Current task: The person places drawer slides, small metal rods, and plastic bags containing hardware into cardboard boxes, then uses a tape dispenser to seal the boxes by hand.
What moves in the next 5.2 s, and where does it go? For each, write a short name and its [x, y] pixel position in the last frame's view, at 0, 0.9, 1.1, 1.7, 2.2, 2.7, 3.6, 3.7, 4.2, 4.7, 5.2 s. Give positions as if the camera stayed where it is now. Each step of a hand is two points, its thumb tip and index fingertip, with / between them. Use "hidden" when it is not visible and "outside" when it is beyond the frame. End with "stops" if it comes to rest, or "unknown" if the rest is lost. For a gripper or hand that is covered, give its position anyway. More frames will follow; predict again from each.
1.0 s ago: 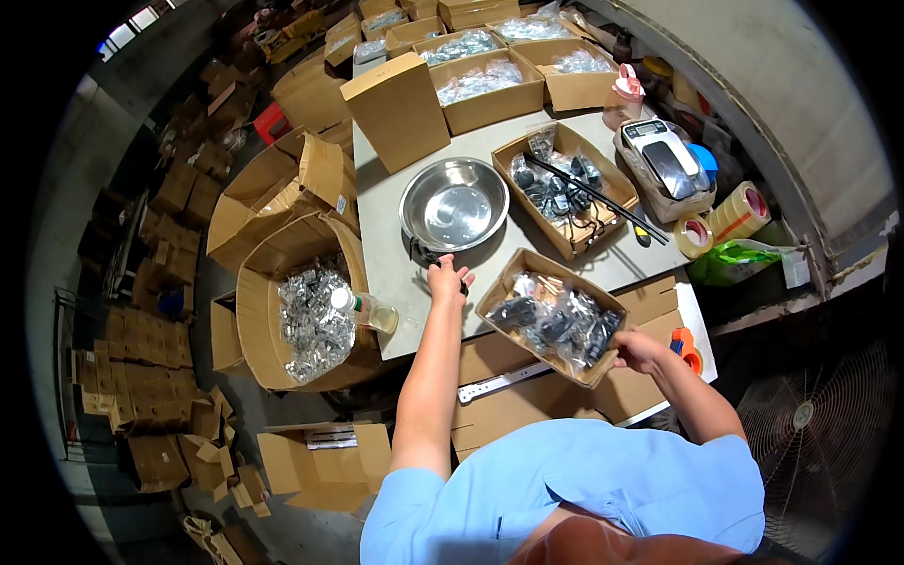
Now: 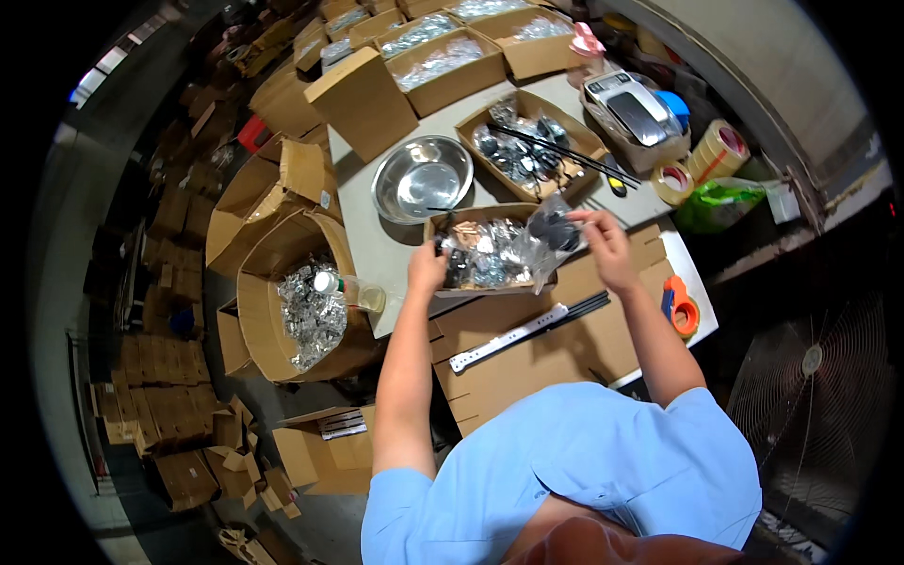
bunch of bent black metal rods: [442, 234] [567, 294] [568, 313] [585, 302] [512, 296] [490, 230] [544, 336] [542, 330] [614, 296] [619, 294] [582, 310]
plastic bag of black casters: [548, 234] [588, 320] stops
plastic bag of black casters: hidden [526, 242] [526, 242] [526, 242] hidden hidden [633, 291] [634, 292] [638, 291] [640, 282] [638, 281]
clear bag of small metal hardware: hidden hidden hidden hidden hidden [512, 259] [560, 354] [552, 352] stops
orange tape dispenser: [679, 308] [679, 308] [679, 308] [696, 287] stops
left hand: [447, 250]/[439, 250] [592, 313]/[578, 304] [575, 332]/[567, 334] [596, 320]/[586, 324] [535, 301]/[532, 311] [499, 250]/[485, 245] [536, 360]/[537, 352] [527, 353]/[528, 343] [612, 312]/[595, 302] [621, 319]/[616, 295] [546, 416]/[556, 368]
right hand: [584, 227]/[583, 231] [597, 295]/[585, 278] [620, 281]/[622, 280] [680, 303]/[678, 290] [525, 229]/[537, 222] [527, 237]/[534, 236] [647, 283]/[650, 282] [650, 284]/[655, 279] [658, 309]/[660, 303] [640, 294]/[643, 284] [507, 272]/[477, 258]

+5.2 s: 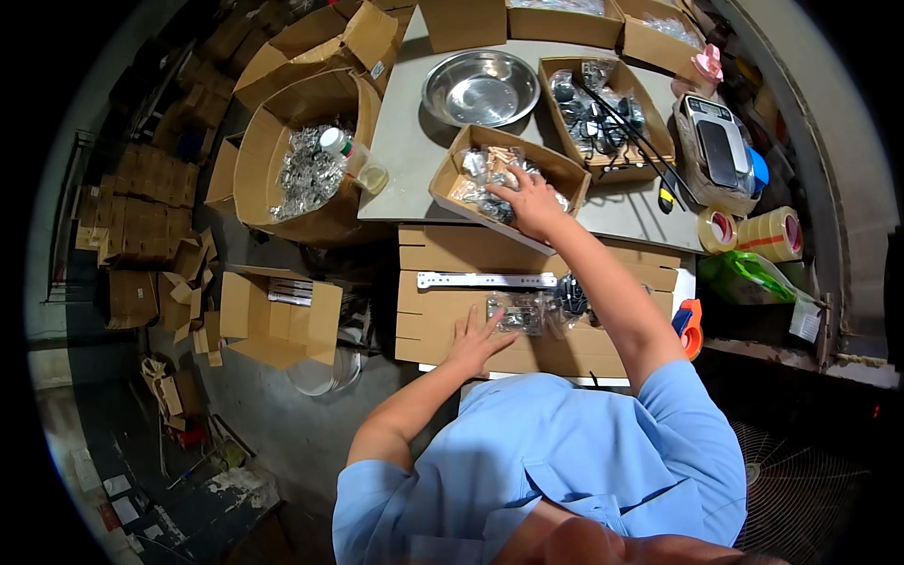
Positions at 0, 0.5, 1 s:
small cardboard box of hardware bags: [508, 188] [514, 188] [516, 216]
clear bag of small metal hardware: [516, 314] [520, 312] [520, 333]
left hand: [484, 374]/[517, 334] [503, 347]/[520, 300] [501, 357]/[533, 341]
right hand: [518, 217]/[496, 189] [568, 195]/[559, 208] [564, 262]/[555, 252]

